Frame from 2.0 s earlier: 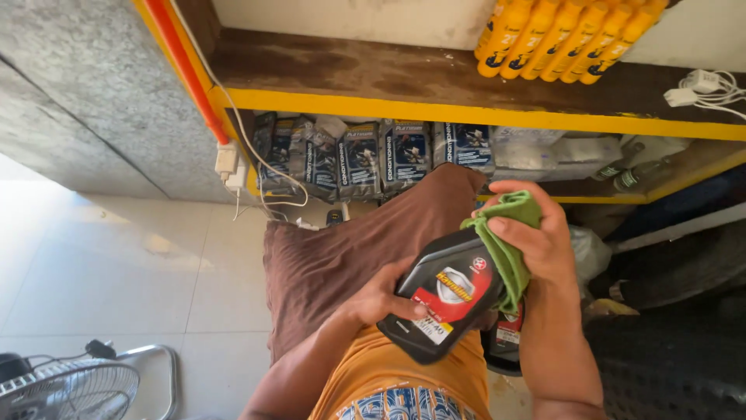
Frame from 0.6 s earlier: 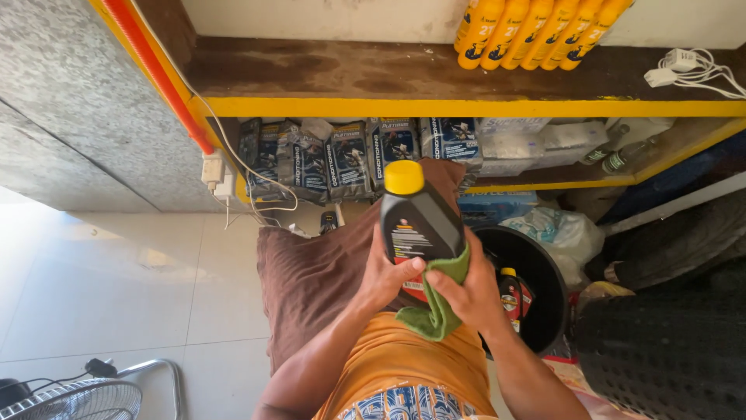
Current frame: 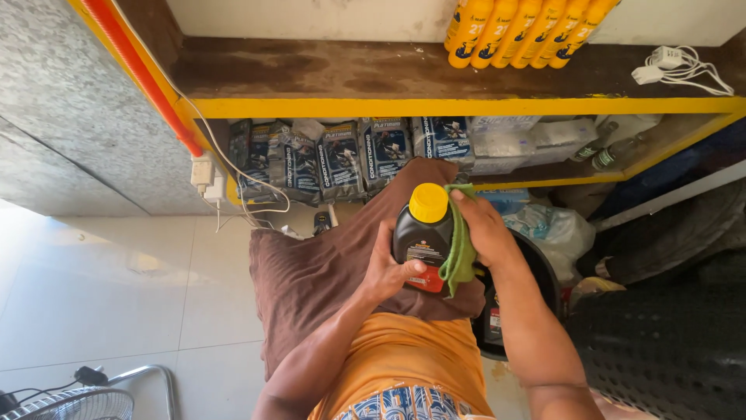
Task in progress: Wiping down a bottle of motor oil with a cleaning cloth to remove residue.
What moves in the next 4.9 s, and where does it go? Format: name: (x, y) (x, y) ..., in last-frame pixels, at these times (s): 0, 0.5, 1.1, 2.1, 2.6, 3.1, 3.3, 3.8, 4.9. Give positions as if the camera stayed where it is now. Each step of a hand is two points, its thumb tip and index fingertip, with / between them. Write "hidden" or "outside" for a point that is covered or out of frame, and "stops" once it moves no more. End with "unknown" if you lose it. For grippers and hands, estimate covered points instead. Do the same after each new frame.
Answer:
black motor oil bottle with yellow cap: (423, 239) (416, 218) (403, 224) (379, 236) (381, 224) (388, 234) (409, 220) (403, 226) (399, 237)
green cleaning cloth: (459, 245) (530, 194) (524, 177) (399, 211) (400, 217) (433, 217) (388, 225) (502, 152) (425, 201)
left hand: (432, 268)/(415, 226) (416, 241)/(394, 208) (400, 241)/(370, 205) (402, 246)/(363, 212) (400, 239)/(377, 212) (356, 253)/(348, 233) (359, 248)/(361, 246) (356, 242)/(375, 246) (337, 244)/(366, 238)
right hand: (457, 192)/(450, 199) (612, 154)/(566, 137) (595, 136)/(545, 114) (388, 223)/(393, 177) (398, 219)/(400, 192) (448, 212)/(452, 188) (383, 248)/(384, 217) (539, 135)/(536, 118) (430, 214)/(438, 193)

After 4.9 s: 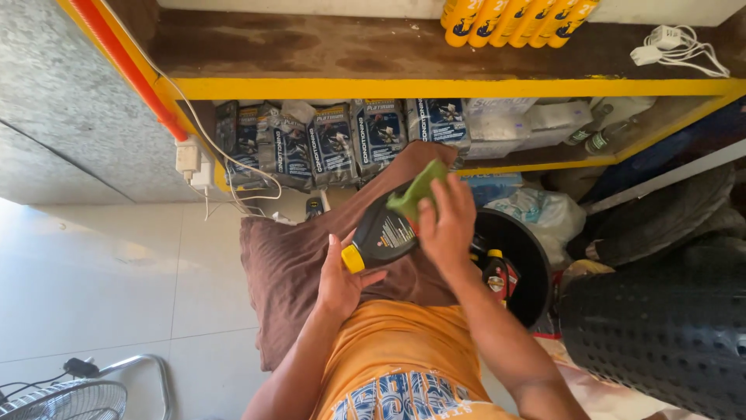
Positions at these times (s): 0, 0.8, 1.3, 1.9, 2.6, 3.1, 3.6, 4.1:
black motor oil bottle with yellow cap: (393, 226) (405, 226) (412, 233) (408, 246) (419, 260) (413, 227) (406, 236) (414, 235)
green cleaning cloth: (420, 190) (440, 182) (445, 185) (402, 225) (426, 231) (450, 176) (398, 216) (428, 185)
left hand: (330, 235)/(359, 228) (385, 245)/(369, 229) (395, 269)/(373, 227) (398, 264)/(396, 234) (400, 291)/(386, 248) (395, 286)/(376, 226) (405, 290)/(389, 235) (404, 292)/(388, 230)
right hand: (424, 203)/(433, 182) (447, 184)/(450, 172) (452, 181)/(450, 180) (408, 216)/(418, 212) (426, 234)/(432, 216) (458, 164)/(450, 160) (409, 215)/(409, 199) (446, 183)/(446, 177)

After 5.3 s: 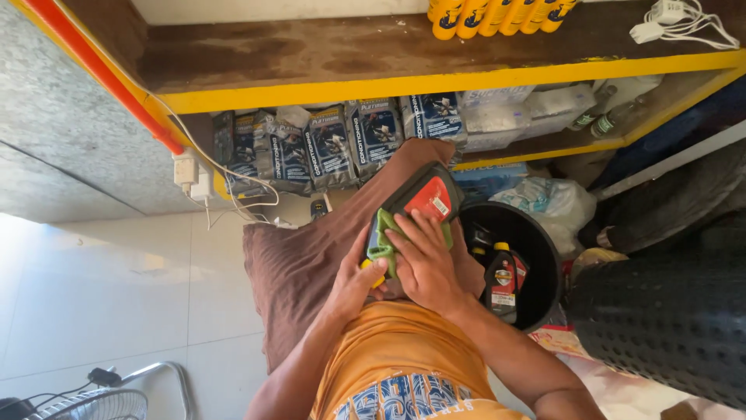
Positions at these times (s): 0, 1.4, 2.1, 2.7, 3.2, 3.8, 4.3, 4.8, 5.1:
black motor oil bottle with yellow cap: (414, 213) (409, 213) (397, 228) (394, 234) (437, 232) (435, 297) (435, 224) (446, 287) (434, 293)
green cleaning cloth: (388, 237) (400, 232) (454, 193) (415, 243) (455, 235) (498, 274) (472, 224) (497, 236) (485, 228)
left hand: (387, 261)/(367, 226) (402, 278)/(374, 233) (383, 269)/(346, 226) (393, 240)/(370, 197) (440, 282)/(410, 162) (404, 305)/(438, 277) (444, 267)/(415, 213) (403, 273)/(460, 228) (419, 288)/(438, 262)
right hand: (395, 254)/(385, 232) (405, 250)/(410, 213) (464, 180)/(453, 167) (403, 260)/(414, 203) (457, 233)/(438, 189) (509, 273)/(444, 227) (463, 232)/(465, 179) (496, 237)/(466, 197) (488, 227)/(455, 196)

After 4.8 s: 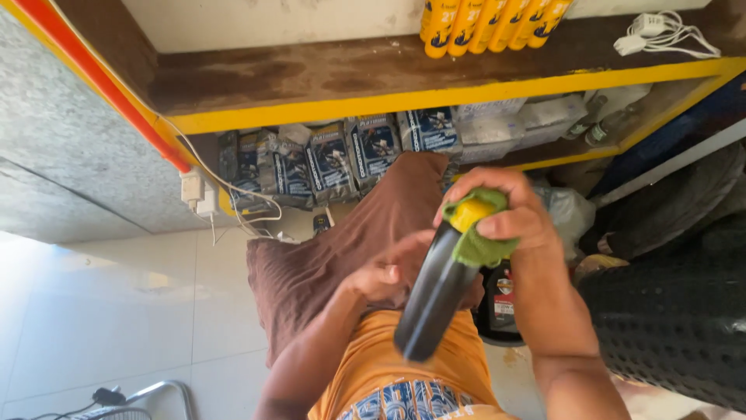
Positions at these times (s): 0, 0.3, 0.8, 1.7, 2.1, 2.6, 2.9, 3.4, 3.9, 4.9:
black motor oil bottle with yellow cap: (437, 286) (429, 296) (415, 213) (397, 209) (414, 234) (395, 229) (399, 226) (399, 239) (406, 239) (409, 242)
green cleaning cloth: (483, 236) (472, 229) (438, 226) (427, 277) (477, 251) (435, 194) (383, 237) (437, 189) (397, 242) (437, 183)
left hand: (397, 274)/(451, 232) (416, 294)/(434, 269) (417, 248)/(400, 216) (393, 236)/(384, 211) (334, 243)/(361, 231) (366, 236)/(352, 215) (359, 243)/(346, 229) (362, 256)/(355, 245) (399, 275)/(378, 249) (377, 257)/(404, 272)
right hand: (481, 237)/(453, 202) (474, 228)/(444, 201) (412, 238)/(446, 179) (409, 289)/(428, 233) (468, 247)/(474, 211) (432, 195)/(437, 185) (365, 258)/(374, 219) (429, 188)/(439, 181) (398, 256)/(404, 248) (449, 181)/(446, 171)

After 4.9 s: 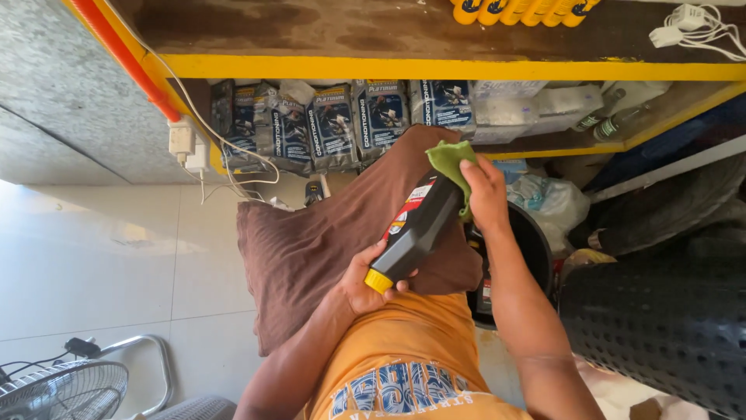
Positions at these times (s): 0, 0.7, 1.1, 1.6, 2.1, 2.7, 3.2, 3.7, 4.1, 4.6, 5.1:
black motor oil bottle with yellow cap: (417, 224) (419, 227) (415, 206) (414, 238) (424, 205) (424, 206) (436, 216) (433, 214) (422, 226) (435, 230) (416, 212)
green cleaning cloth: (453, 165) (454, 167) (390, 205) (467, 197) (413, 210) (398, 202) (470, 160) (472, 169) (443, 204) (480, 192) (431, 203)
left hand: (382, 237)/(409, 255) (387, 251)/(399, 254) (399, 261)/(383, 233) (362, 236)/(373, 238) (407, 256)/(377, 214) (353, 215)/(389, 220) (434, 247)/(421, 219) (415, 256)/(413, 204) (406, 258)/(414, 216) (408, 245)/(413, 232) (387, 226)/(385, 208)
right hand: (468, 164)/(465, 152) (467, 161)/(461, 152) (389, 225)/(394, 194) (475, 195)/(469, 172) (412, 218)/(416, 191) (391, 213)/(395, 183) (476, 165)/(489, 144) (485, 167)/(484, 148) (448, 204)/(454, 189) (484, 184)/(487, 165) (441, 203)/(440, 173)

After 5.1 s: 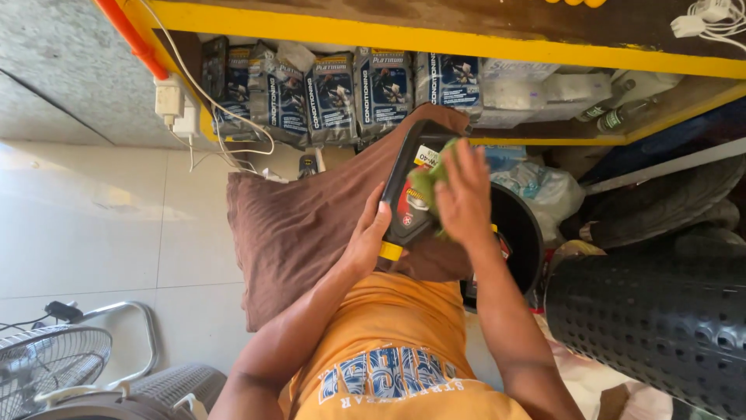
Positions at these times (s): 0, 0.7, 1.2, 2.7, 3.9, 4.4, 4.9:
black motor oil bottle with yellow cap: (416, 189) (415, 197) (425, 184) (419, 188) (404, 174) (412, 252) (421, 232)
green cleaning cloth: (431, 181) (420, 135) (416, 209) (447, 128) (440, 242) (470, 208) (467, 201)
left hand: (385, 202)/(384, 183) (364, 196)/(385, 184) (376, 196)/(390, 180) (415, 218)/(386, 183) (402, 197)/(366, 138) (401, 242)/(413, 198) (429, 253)/(410, 192)
right hand: (442, 182)/(443, 150) (426, 129)/(434, 104) (416, 213)/(432, 178) (452, 125)/(449, 133) (438, 231)/(441, 189) (477, 188)/(440, 148) (450, 198)/(447, 157)

